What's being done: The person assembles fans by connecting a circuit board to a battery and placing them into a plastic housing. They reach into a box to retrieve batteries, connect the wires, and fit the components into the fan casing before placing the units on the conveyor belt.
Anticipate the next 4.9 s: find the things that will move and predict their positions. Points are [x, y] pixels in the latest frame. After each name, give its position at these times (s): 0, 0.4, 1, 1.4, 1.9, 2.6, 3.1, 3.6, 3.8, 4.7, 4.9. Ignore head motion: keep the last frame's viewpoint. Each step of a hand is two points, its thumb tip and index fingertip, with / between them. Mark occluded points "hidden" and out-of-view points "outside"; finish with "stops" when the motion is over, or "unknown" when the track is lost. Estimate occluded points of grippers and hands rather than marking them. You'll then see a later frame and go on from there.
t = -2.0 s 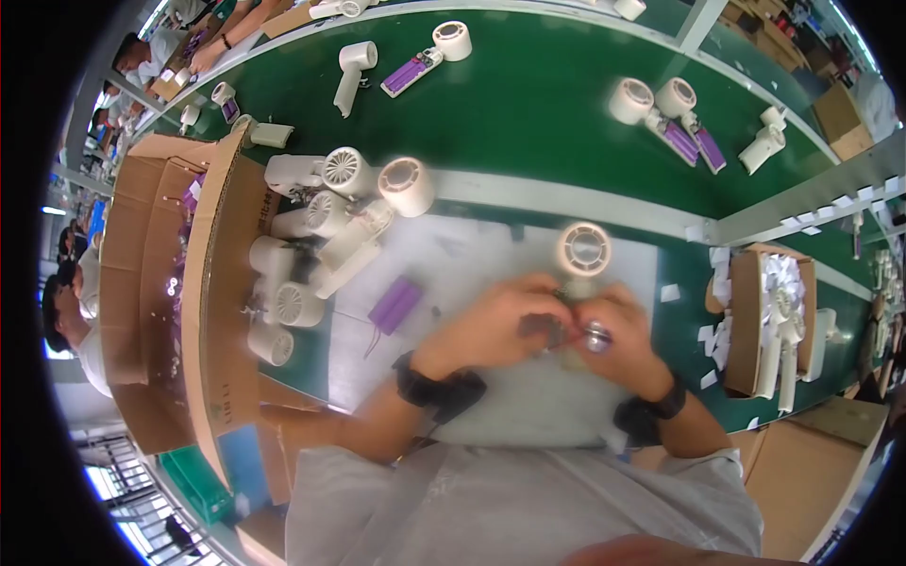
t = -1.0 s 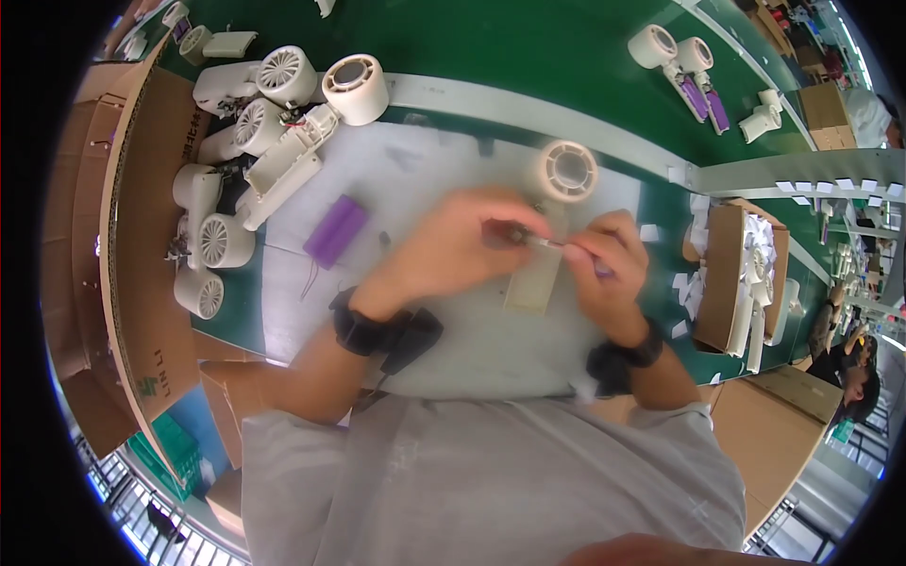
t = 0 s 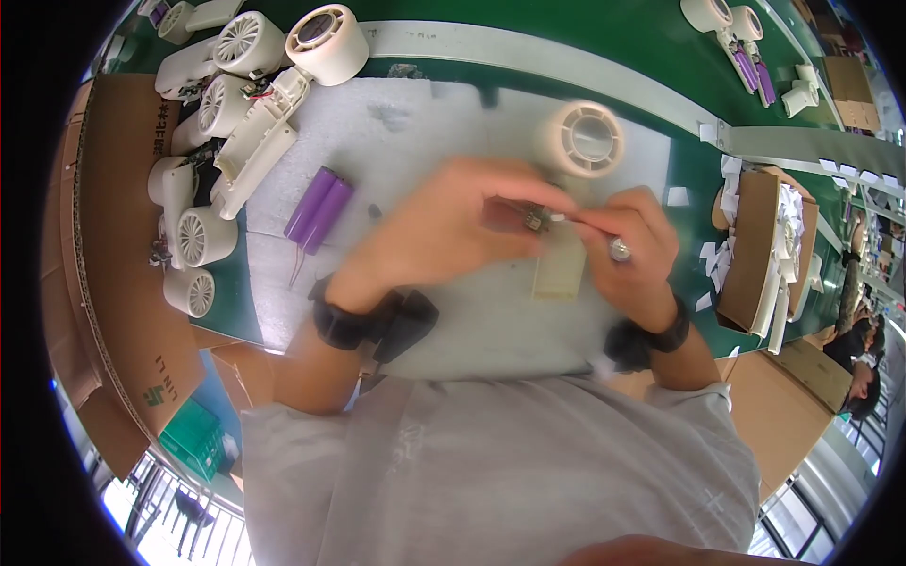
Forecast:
purple battery pack: [620, 249] [613, 250] [613, 237] [621, 229] [608, 203] [610, 210] [625, 235] [622, 244] [619, 245] [606, 213] [614, 219]
small circuit board with LED: [534, 219] [546, 211] [558, 214] [577, 213] [606, 214] [610, 205] [595, 218] [577, 204] [574, 203] [559, 173] [581, 175]
left hand: [538, 237]/[556, 219] [529, 237]/[561, 203] [527, 230]/[557, 198] [534, 229]/[577, 183] [539, 231]/[571, 184] [549, 218]/[596, 196] [553, 235]/[591, 197] [551, 218]/[580, 189] [548, 217]/[580, 193] [534, 170]/[571, 156] [556, 171]/[586, 159]
right hand: [568, 223]/[583, 213] [567, 235]/[582, 231] [576, 233]/[593, 229] [580, 249]/[599, 222] [584, 237]/[624, 183] [599, 229]/[620, 180] [602, 238]/[615, 207] [586, 221]/[598, 202] [582, 218]/[595, 203] [612, 199]/[596, 175] [628, 189]/[630, 174]

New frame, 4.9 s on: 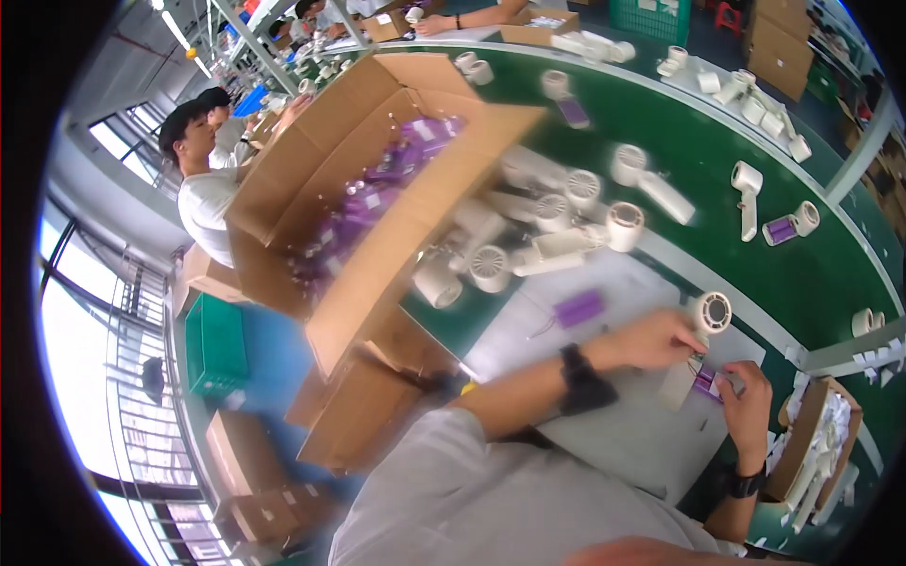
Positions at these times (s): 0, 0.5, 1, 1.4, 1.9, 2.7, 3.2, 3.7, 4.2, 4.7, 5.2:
purple battery pack: [709, 382] [706, 378] [705, 379] [705, 378] [706, 378] [703, 377] [703, 377] [703, 377] [703, 377] [696, 372] [687, 375]
cream handheld fan housing: [747, 195] [747, 195] [747, 195] [747, 195] [747, 195] [747, 195] [782, 268] [771, 381] stops
cream handheld fan housing: [648, 181] [648, 181] [648, 181] [648, 181] [648, 181] [648, 181] [648, 181] [648, 181] [747, 307] [752, 356] [752, 356]
small circuit board with LED: [695, 361] [689, 352] [690, 353] [692, 350] [692, 346] [681, 344] [698, 355] [697, 346] [698, 347] [677, 336] [640, 319]
left hand: [681, 353]/[702, 351] [675, 357]/[700, 350] [675, 358]/[700, 348] [677, 358]/[702, 347] [677, 355]/[703, 345] [670, 353]/[695, 343] [688, 353]/[712, 345] [687, 352]/[709, 345] [688, 351]/[711, 345] [670, 345]/[694, 335] [643, 335]/[669, 326]
right hand: [721, 380]/[725, 371] [713, 390]/[717, 382] [714, 392]/[720, 384] [718, 392]/[721, 383] [716, 392]/[720, 385] [788, 332]/[793, 329] [810, 292]/[808, 290] [761, 287]/[775, 258] [763, 323]/[772, 317] [698, 384]/[716, 349] [667, 390]/[683, 348]

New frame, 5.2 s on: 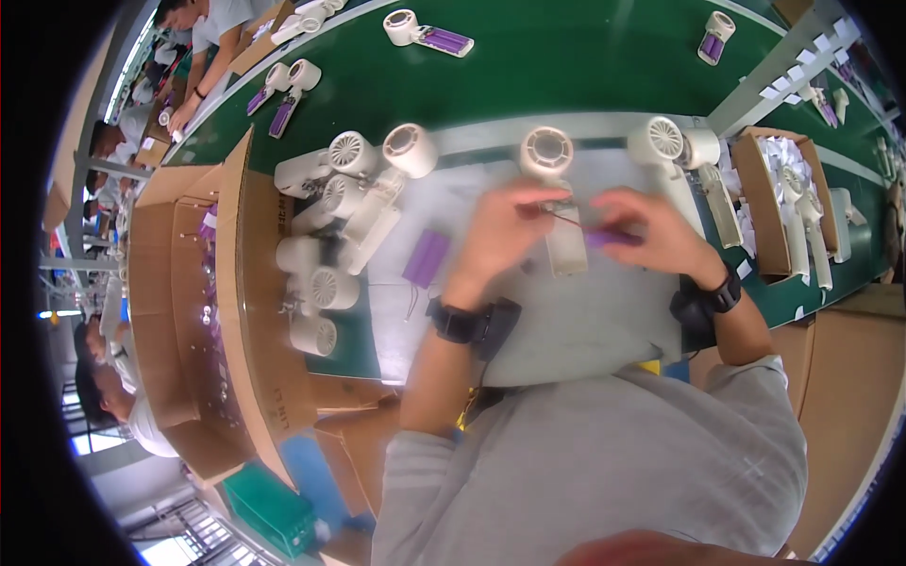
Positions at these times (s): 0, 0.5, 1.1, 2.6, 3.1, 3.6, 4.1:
purple battery pack: [614, 235] [605, 264] [591, 255] [576, 245] [572, 240] [557, 224] [559, 245]
small circuit board with LED: [535, 211] [559, 215] hidden hidden [566, 219] hidden hidden
left hand: [549, 222]/[567, 196] [548, 229]/[564, 199] [553, 225]/[568, 198] [556, 227]/[574, 202] [567, 247]/[576, 199] [568, 257]/[578, 204] [574, 252]/[578, 206]
right hand: [611, 254]/[595, 208] [626, 311]/[569, 236] [603, 300]/[576, 231] [590, 286]/[579, 250] [596, 286]/[598, 260] [590, 288]/[593, 250] [585, 247]/[575, 219]

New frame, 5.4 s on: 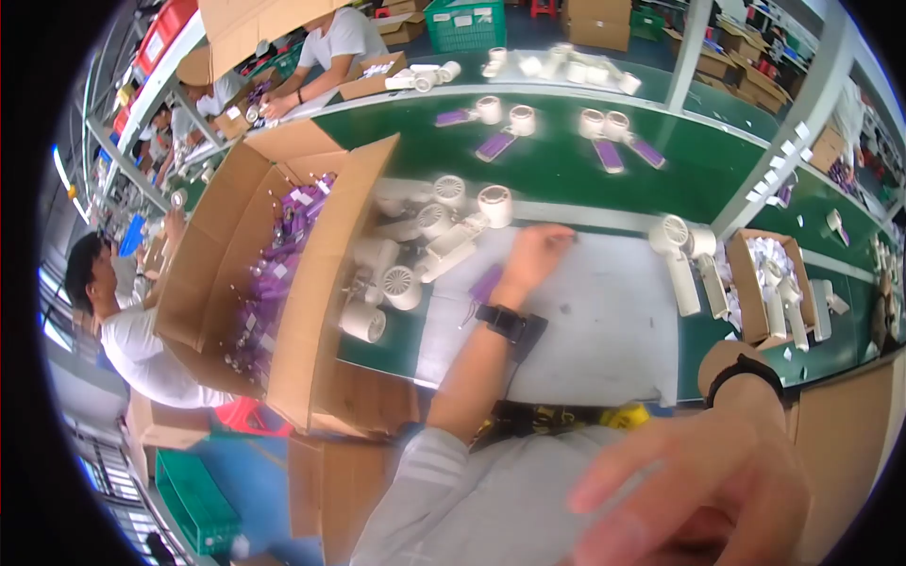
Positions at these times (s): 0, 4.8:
left hand: [569, 243]/[571, 231] outside

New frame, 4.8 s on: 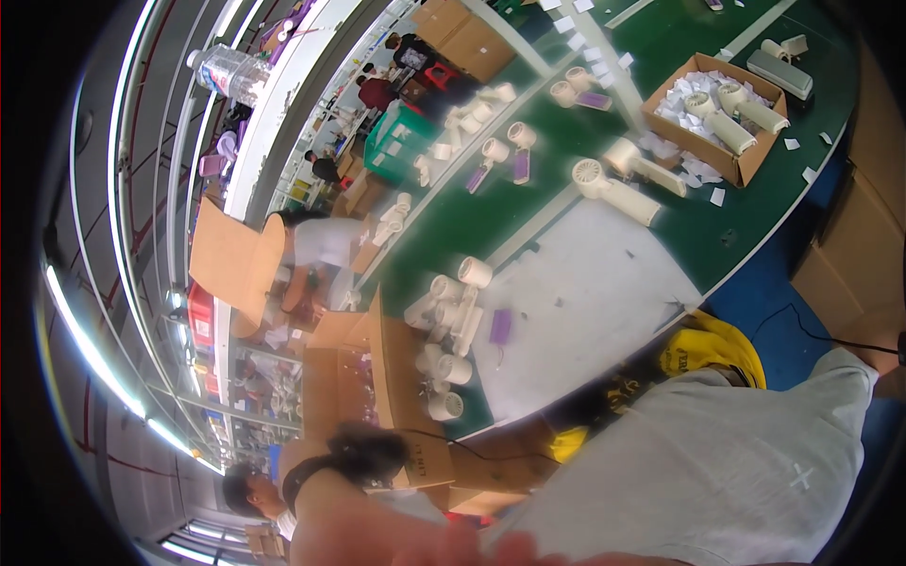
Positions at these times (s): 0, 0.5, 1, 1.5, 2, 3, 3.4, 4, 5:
purple battery pack: [501, 325] [501, 325] [501, 325] [465, 327] [443, 325] [578, 224] [596, 254] [598, 258] hidden
cream handheld fan housing: [613, 191] [613, 191] [613, 191] [638, 186] [588, 232] [571, 250] stops
left hand: outside/[544, 554] outside [517, 334]/[511, 318] [518, 333]/[511, 318] [522, 332]/[517, 316] [611, 291]/[594, 268] [605, 290]/[598, 280] [605, 293]/[605, 275] [606, 288]/[602, 285]

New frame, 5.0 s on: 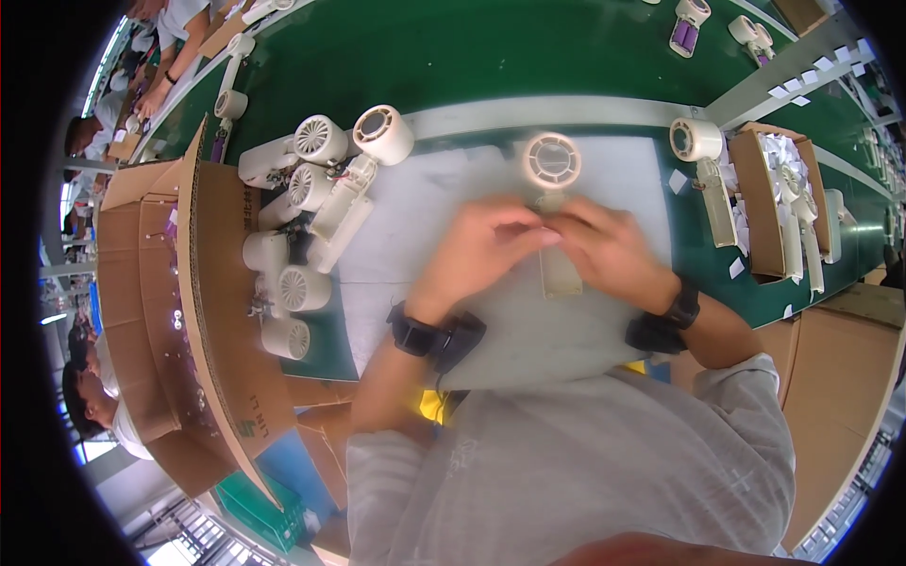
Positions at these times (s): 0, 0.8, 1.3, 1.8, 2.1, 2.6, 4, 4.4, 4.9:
small circuit board with LED: hidden [537, 232] [532, 224] [531, 220] [528, 217] [527, 212] [565, 225] [559, 223] [555, 209]
left hand: [544, 241]/[540, 233] [536, 244]/[542, 228] [530, 242]/[534, 208] [529, 240]/[527, 210] [527, 239]/[524, 210] [519, 236]/[522, 203] [537, 240]/[551, 217] [535, 240]/[552, 219] [541, 235]/[546, 197]
right hand: [562, 240]/[551, 225] [560, 241]/[552, 230] [559, 242]/[548, 232] [559, 241]/[547, 229] [558, 239]/[544, 227] [552, 236]/[550, 231] [562, 237]/[555, 207] [563, 237]/[555, 208] [556, 224]/[553, 200]

